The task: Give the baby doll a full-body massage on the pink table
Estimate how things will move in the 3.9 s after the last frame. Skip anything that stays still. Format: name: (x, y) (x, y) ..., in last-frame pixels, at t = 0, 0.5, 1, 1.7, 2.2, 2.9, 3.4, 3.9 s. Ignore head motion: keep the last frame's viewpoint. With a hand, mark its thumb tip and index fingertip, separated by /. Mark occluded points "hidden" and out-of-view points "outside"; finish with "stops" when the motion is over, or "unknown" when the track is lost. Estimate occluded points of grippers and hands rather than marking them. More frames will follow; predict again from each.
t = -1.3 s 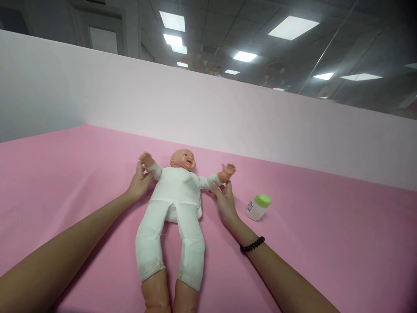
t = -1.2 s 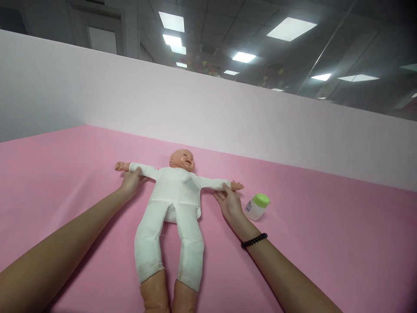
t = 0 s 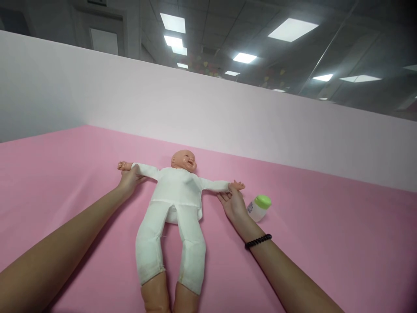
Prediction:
left hand: (140, 166)/(137, 164) (161, 184)/(169, 178) (138, 166)/(136, 166) (161, 176)/(161, 167) (140, 165)/(133, 164) (143, 167)/(138, 164) unknown
right hand: (228, 184)/(231, 181) (202, 198)/(192, 186) (228, 187)/(231, 183) (206, 191)/(207, 178) (228, 183)/(232, 180) stops

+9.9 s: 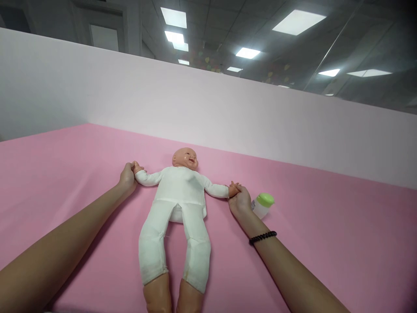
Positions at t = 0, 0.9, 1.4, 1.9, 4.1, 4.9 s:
left hand: (136, 166)/(137, 166) (137, 164)/(138, 167) (142, 166)/(135, 164) (139, 161)/(130, 162) (147, 163)/(140, 160) (149, 189)/(153, 185)
right hand: (235, 186)/(238, 185) (234, 185)/(237, 185) (229, 187)/(233, 181) (230, 180)/(242, 181) (221, 177)/(218, 173) (215, 198)/(210, 195)

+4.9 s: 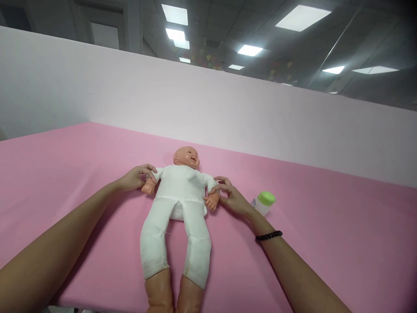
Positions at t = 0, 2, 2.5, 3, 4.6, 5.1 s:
left hand: (150, 187)/(154, 183) (158, 154)/(157, 153) (156, 164)/(158, 162) unknown
right hand: (215, 196)/(211, 194) (211, 165)/(209, 167) (226, 171)/(224, 168) (222, 214)/(216, 216) (223, 220)/(214, 220) (223, 162)/(221, 160)

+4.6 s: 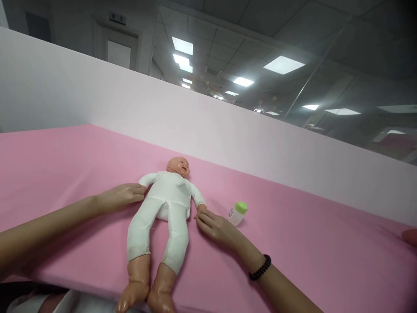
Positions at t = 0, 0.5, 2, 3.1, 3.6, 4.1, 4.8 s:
left hand: (141, 198)/(143, 204) (147, 158)/(147, 157) unknown
right hand: (202, 222)/(194, 223) (209, 174)/(207, 172) (217, 194)/(222, 199) (215, 182)/(217, 181) (198, 181)/(199, 173) (208, 183)/(221, 175) (215, 189)/(217, 187)

